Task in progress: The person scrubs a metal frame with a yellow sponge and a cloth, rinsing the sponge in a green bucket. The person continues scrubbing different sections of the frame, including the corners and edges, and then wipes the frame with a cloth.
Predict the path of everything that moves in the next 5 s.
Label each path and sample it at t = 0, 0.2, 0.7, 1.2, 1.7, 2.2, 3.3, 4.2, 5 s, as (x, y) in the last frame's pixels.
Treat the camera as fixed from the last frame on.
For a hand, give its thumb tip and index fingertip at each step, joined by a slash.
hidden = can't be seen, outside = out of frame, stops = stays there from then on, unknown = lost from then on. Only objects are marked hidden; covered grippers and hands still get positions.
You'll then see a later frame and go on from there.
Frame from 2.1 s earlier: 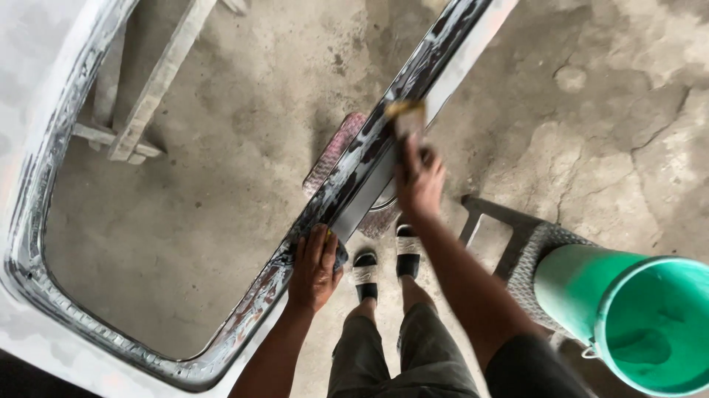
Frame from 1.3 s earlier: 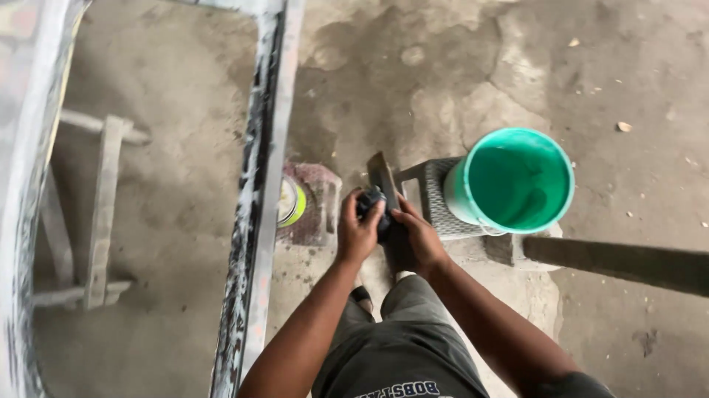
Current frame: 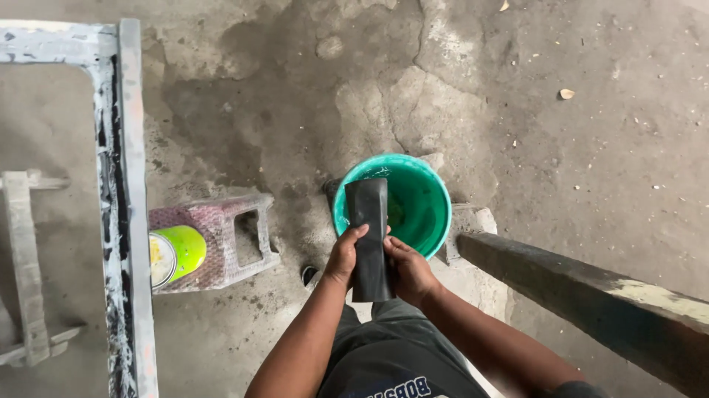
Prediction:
sanding block wrapped in yellow-backed sandpaper: (369, 238) (373, 236) (351, 231) (341, 240) (364, 239) (394, 239) (393, 230) (403, 237) (332, 265)
yellow and dark gray cloth: (394, 212) (394, 212) (394, 212) (402, 226) (418, 229) (393, 198) (410, 219) (408, 202) (324, 230)
left hand: (365, 227)/(383, 222) (359, 213)/(386, 210) (334, 209)/(363, 220) (325, 219)/(347, 221) (353, 217)/(371, 223) (384, 205)/(405, 213) (387, 199)/(407, 209) (395, 209)/(413, 221) (312, 235)/(333, 235)
right hand: (390, 239)/(375, 234) (391, 237)/(375, 231) (367, 241)/(370, 222) (380, 230)/(383, 226) (441, 241)/(433, 226) (396, 174)/(408, 182) (424, 204)/(420, 204) (409, 171)/(414, 185) (313, 213)/(324, 222)

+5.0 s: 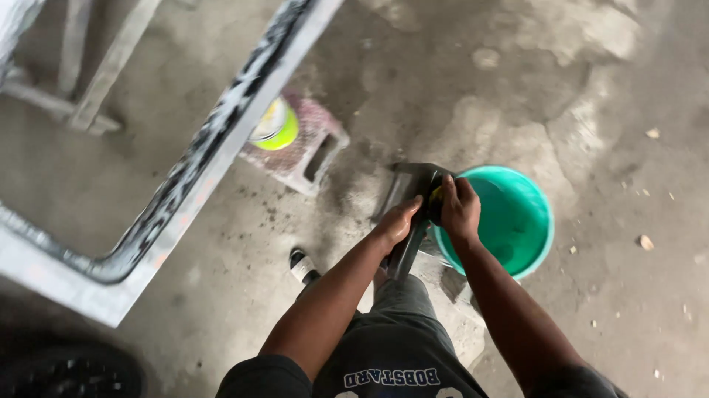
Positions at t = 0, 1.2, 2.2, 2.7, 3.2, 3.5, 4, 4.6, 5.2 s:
sanding block wrapped in yellow-backed sandpaper: (413, 230) (138, 287) (151, 269) (198, 214) (179, 240) (232, 180) (228, 187) (211, 209) (190, 234)
yellow and dark gray cloth: (439, 197) (151, 243) (160, 238) (219, 123) (218, 121) (218, 122) (216, 121) (218, 124) (217, 128)
left hand: (418, 193)/(432, 207) (122, 279)/(122, 272) (165, 266)/(132, 269) (215, 216)/(180, 210) (193, 235)/(160, 238) (236, 188)/(223, 167) (237, 189)/(217, 180) (210, 210)/(212, 210) (200, 235)/(170, 232)
right hand: (445, 177)/(444, 190) (153, 251)/(142, 237) (179, 240)/(148, 235) (231, 135)/(218, 120) (230, 135)/(219, 120) (227, 134)/(219, 120) (226, 133)/(218, 120) (227, 135)/(220, 122) (226, 142)/(217, 130)

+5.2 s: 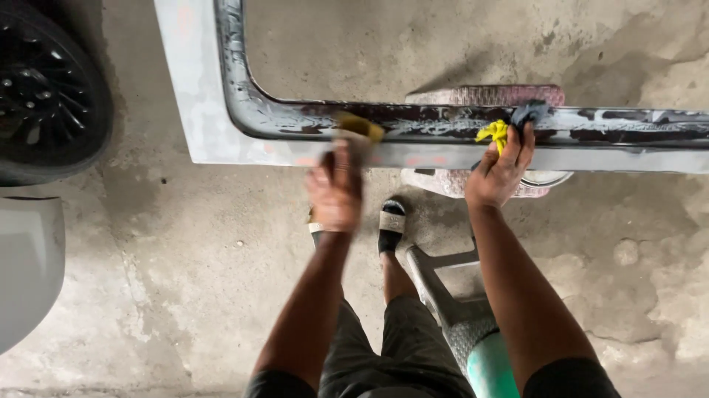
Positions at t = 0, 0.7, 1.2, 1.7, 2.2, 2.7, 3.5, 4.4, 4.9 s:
sanding block wrapped in yellow-backed sandpaper: (348, 160) (245, 163) (290, 164) (252, 158) (256, 162) (433, 167) (386, 156) (327, 156) (220, 178)
yellow and dark gray cloth: (511, 125) (283, 147) (389, 135) (363, 142) (504, 143) (514, 145) (510, 149) (545, 154) (285, 143)
left hand: (350, 167)/(339, 139) (259, 171)/(221, 146) (292, 181)/(287, 148) (265, 166)/(237, 140) (280, 165)/(252, 140) (433, 176)/(445, 147) (391, 158)/(388, 161) (332, 166)/(319, 137) (242, 181)/(200, 158)
right hand: (494, 143)/(509, 127) (299, 168)/(282, 140) (384, 155)/(396, 129) (355, 160)/(371, 135) (507, 152)/(528, 134) (517, 153)/(537, 136) (514, 155)/(534, 138) (551, 162)/(571, 147) (307, 175)/(286, 150)

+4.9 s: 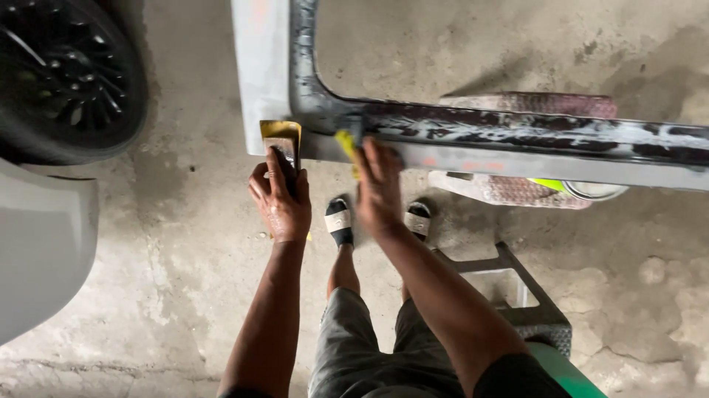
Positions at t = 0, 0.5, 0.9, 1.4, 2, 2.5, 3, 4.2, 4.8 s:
sanding block wrapped in yellow-backed sandpaper: (284, 168) (286, 165) (275, 18) (248, 129) (273, 24) (286, 7) (278, 111) (266, 135) (268, 81)
yellow and dark gray cloth: (352, 137) (373, 145) (317, 123) outside (344, 78) (347, 79) (347, 79) (347, 83) (316, 116)
left hand: (303, 173)/(268, 147) (300, 183)/(287, 147) (298, 30)/outside (267, 147)/(243, 111) (290, 47)/outside (303, 26)/outside (287, 131)/(288, 92) (276, 155)/(275, 117) (282, 99)/(271, 55)
right hand: (368, 171)/(356, 144) (402, 154)/(397, 127) (330, 144)/(328, 117) (278, 10)/outside (346, 99)/(350, 61) (348, 93)/(359, 62) (347, 96)/(357, 64) (352, 108)/(355, 72) (306, 150)/(302, 106)

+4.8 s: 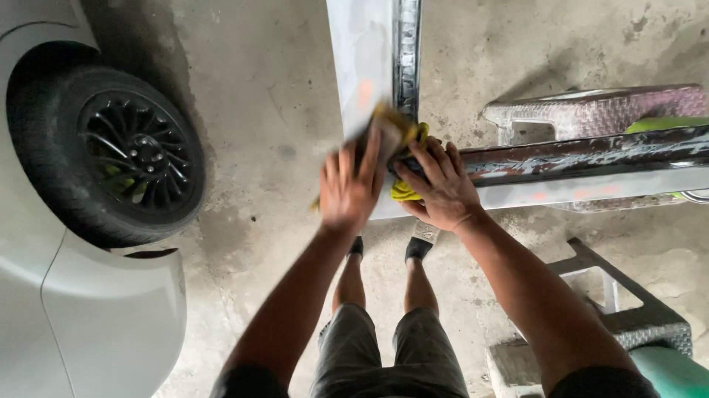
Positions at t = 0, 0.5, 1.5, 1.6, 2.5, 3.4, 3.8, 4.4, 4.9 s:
sanding block wrapped in yellow-backed sandpaper: (369, 153) (374, 80) (372, 172) (378, 131) (378, 69) (355, 41) outside (355, 39) (353, 66)
yellow and dark gray cloth: (410, 171) (410, 175) (412, 174) (412, 176) (410, 181) (413, 163) (375, 144) (378, 146) (378, 149)
left hand: (381, 165)/(373, 130) (395, 95)/(383, 48) (386, 184)/(374, 151) (392, 139)/(384, 101) (400, 81)/(389, 26) (371, 64)/(376, 3) outside (385, 53)/outside (370, 94)/(377, 36)
right hand: (402, 204)/(397, 165) (408, 208)/(396, 171) (405, 206)/(399, 174) (408, 205)/(401, 173) (408, 211)/(396, 176) (396, 192)/(395, 166) (368, 174)/(355, 143) (369, 177)/(356, 145) (370, 181)/(357, 147)

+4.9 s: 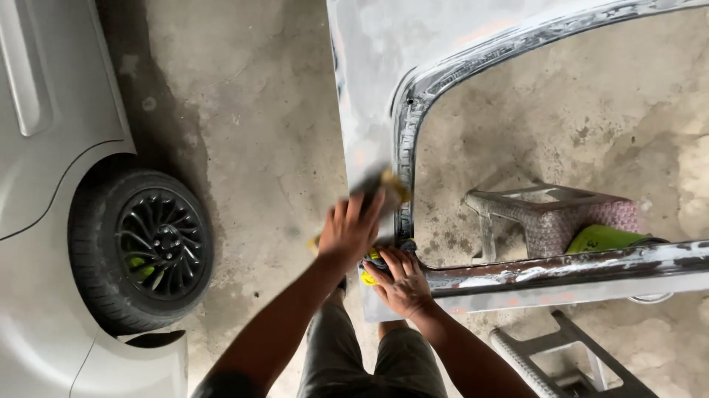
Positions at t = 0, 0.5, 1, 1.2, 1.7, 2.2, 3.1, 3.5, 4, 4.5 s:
sanding block wrapped in yellow-backed sandpaper: (363, 210) (373, 79) (357, 119) (365, 57) (351, 93) (312, 58) (340, 72) (359, 115) (370, 51) (347, 16)
yellow and dark gray cloth: (381, 262) (377, 264) (372, 212) (373, 216) (370, 211) (391, 16) (368, 146) (367, 170) stops
left hand: (376, 228)/(382, 193) (391, 94)/(394, 54) (375, 131)/(391, 100) (381, 69)/(384, 21) (369, 115)/(382, 74) (331, 75)/(314, 28) (354, 87)/(349, 40) (372, 133)/(382, 90) (389, 70)/(398, 23) (368, 37)/outside
right hand: (375, 287)/(365, 262) (371, 284)/(365, 259) (355, 227)/(363, 202) (356, 231)/(363, 205) (351, 230)/(362, 202) (357, 33)/outside (352, 170)/(352, 140) (350, 189)/(354, 163) stops

